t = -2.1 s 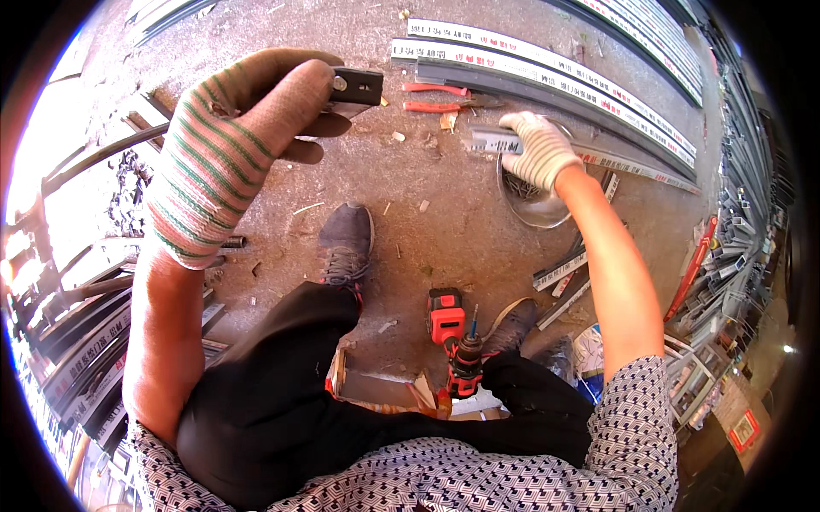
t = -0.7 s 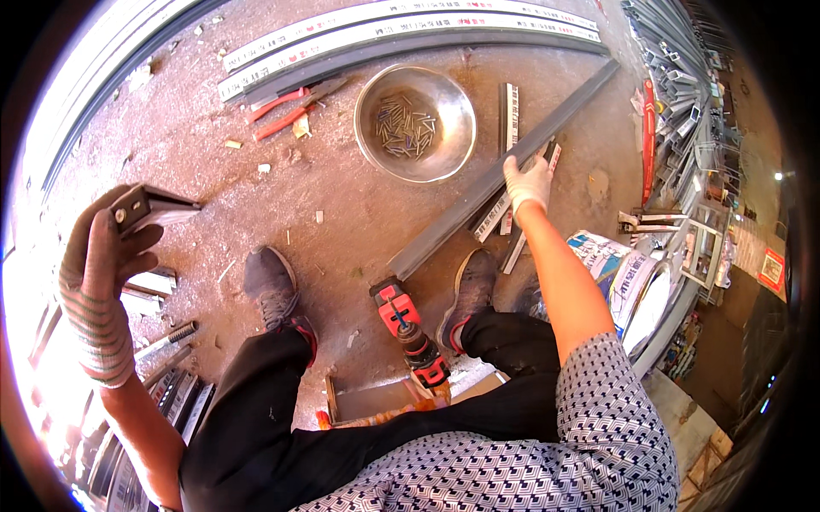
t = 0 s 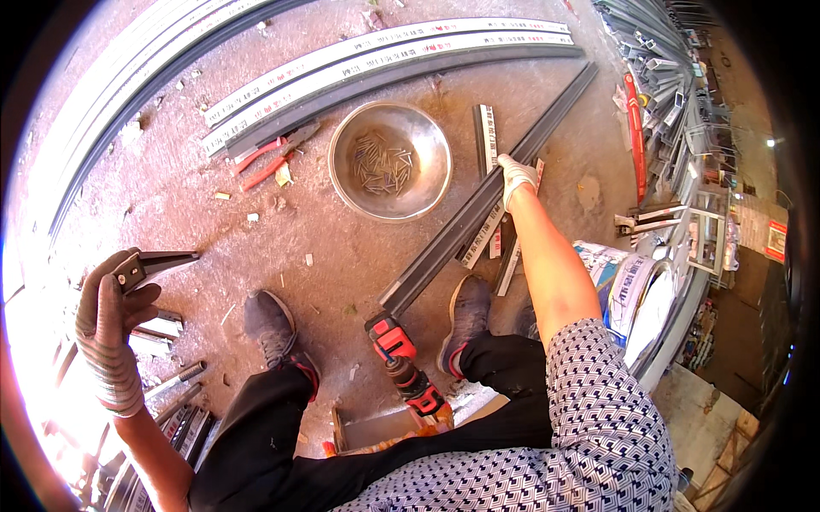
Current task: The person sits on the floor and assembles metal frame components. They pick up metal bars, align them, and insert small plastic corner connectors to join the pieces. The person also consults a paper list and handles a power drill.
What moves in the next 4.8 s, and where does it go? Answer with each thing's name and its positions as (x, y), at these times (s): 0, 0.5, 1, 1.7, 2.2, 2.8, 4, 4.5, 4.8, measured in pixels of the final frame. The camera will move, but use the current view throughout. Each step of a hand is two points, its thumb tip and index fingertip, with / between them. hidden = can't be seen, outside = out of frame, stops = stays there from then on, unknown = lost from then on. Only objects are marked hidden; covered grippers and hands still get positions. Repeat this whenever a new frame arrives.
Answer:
long gray metal bar with white printed film: (505, 175) (530, 175) (595, 130) (418, 172) (394, 189) (326, 222) (232, 227) (324, 198) (238, 284)
metal bar with black corner connector: (151, 264) (146, 265) (148, 260) (121, 284) (120, 300) (124, 304) (93, 331) (97, 331) (112, 340)
left hand: (110, 271)/(125, 249) (110, 269)/(128, 249) (115, 266)/(131, 247) (100, 280)/(104, 253) (96, 306)/(95, 256) (100, 307)/(109, 261) (84, 321)/(75, 314) (95, 331)/(100, 311) (135, 380)/(109, 305)
right hand: (501, 157)/(514, 170) (539, 142)/(546, 147) (569, 111)/(588, 106) (502, 216)/(509, 190) (508, 236)/(508, 218) (511, 240)/(506, 201) (247, 286)/(236, 224) (339, 261)/(340, 206) (347, 278)/(340, 212)

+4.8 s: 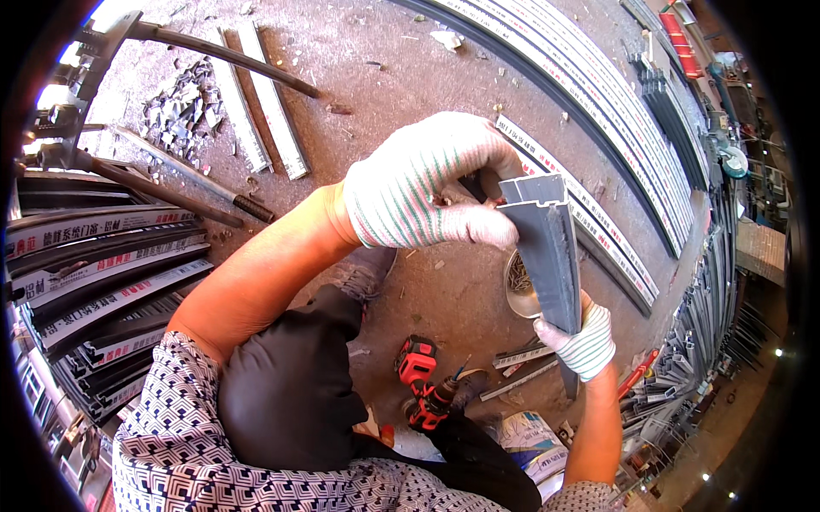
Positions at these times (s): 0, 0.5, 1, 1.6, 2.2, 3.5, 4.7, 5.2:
long gray metal bar with white printed film: (557, 288) (556, 293) (557, 296) (559, 299) (543, 302) (565, 327) (547, 321) (531, 314)
metal bar with black corner connector: (474, 186) (473, 190) (472, 195) (456, 187) (468, 201) (494, 212) (477, 211) (452, 208)
left hand: (502, 254)/(506, 178) (511, 219)/(512, 193) (504, 230)/(510, 180) (462, 144)/(494, 133) (465, 158)/(499, 155) (493, 191)/(518, 183) (491, 198)/(509, 184) (487, 261)/(511, 190)
right hand: (537, 324)/(553, 291) (535, 320)/(554, 290) (536, 319)/(557, 293) (539, 317)/(567, 293) (524, 307)/(547, 289) (558, 342)/(577, 324) (528, 330)/(554, 306) (512, 319)/(538, 296)

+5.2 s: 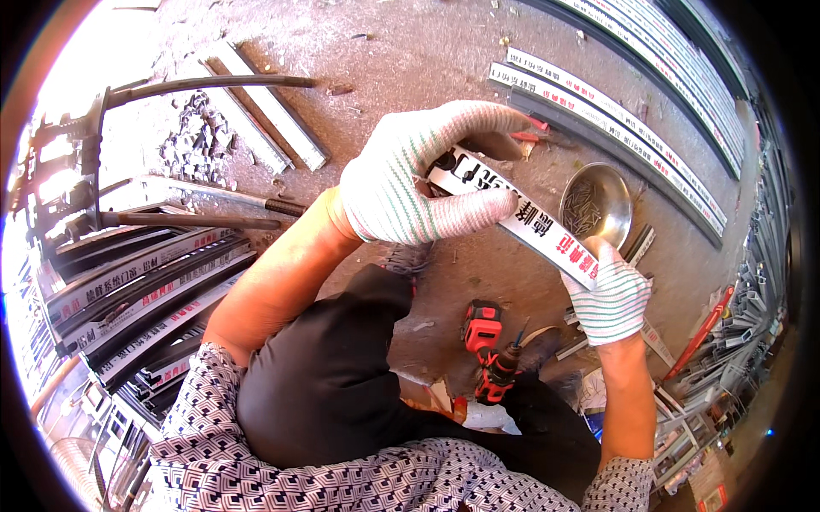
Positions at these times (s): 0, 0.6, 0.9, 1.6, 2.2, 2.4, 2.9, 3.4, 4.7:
long gray metal bar with white printed film: (580, 266) (569, 259) (567, 261) (559, 258) (557, 257) (555, 255) (553, 258) stops
metal bar with black corner connector: (447, 159) (457, 156) (456, 155) (440, 153) (432, 150) (429, 141) (426, 143) (416, 134) (412, 147)
left hand: (503, 213)/(515, 121) (467, 154)/(501, 100) (455, 149)/(502, 101) (481, 226)/(487, 100) (473, 220)/(471, 115) (436, 160)/(462, 127) (424, 160)/(455, 124) (415, 178)/(415, 89) (420, 173)/(455, 124)
right hand: (568, 271)/(592, 242) (561, 270)/(581, 238) (556, 272)/(576, 238) (551, 267)/(573, 237) (551, 263)/(573, 236) (546, 263)/(569, 233) stops

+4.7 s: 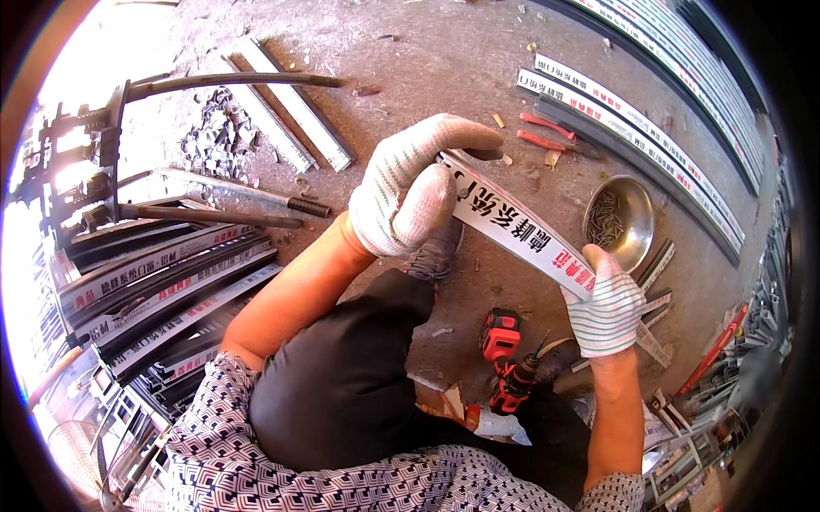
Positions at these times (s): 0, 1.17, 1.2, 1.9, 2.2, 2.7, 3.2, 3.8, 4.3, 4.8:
long gray metal bar with white printed film: (574, 275) (583, 283) (584, 284) (590, 285) (590, 286) (585, 282) (587, 284) (590, 283) (581, 279) (593, 280)
metal bar with black corner connector: (445, 156) (463, 159) (465, 160) (482, 166) (477, 163) (454, 152) (483, 171) (495, 164) (447, 148) (486, 159)
left hand: (455, 186)/(487, 133) (485, 200)/(507, 153) (486, 203)/(508, 156) (495, 221)/(510, 164) (494, 264)/(512, 138) (509, 245)/(518, 147) (502, 223)/(515, 149) (490, 219)/(500, 117) (457, 204)/(470, 100) (489, 192)/(503, 160)
right hand: (567, 276)/(590, 247) (575, 289)/(597, 259) stops

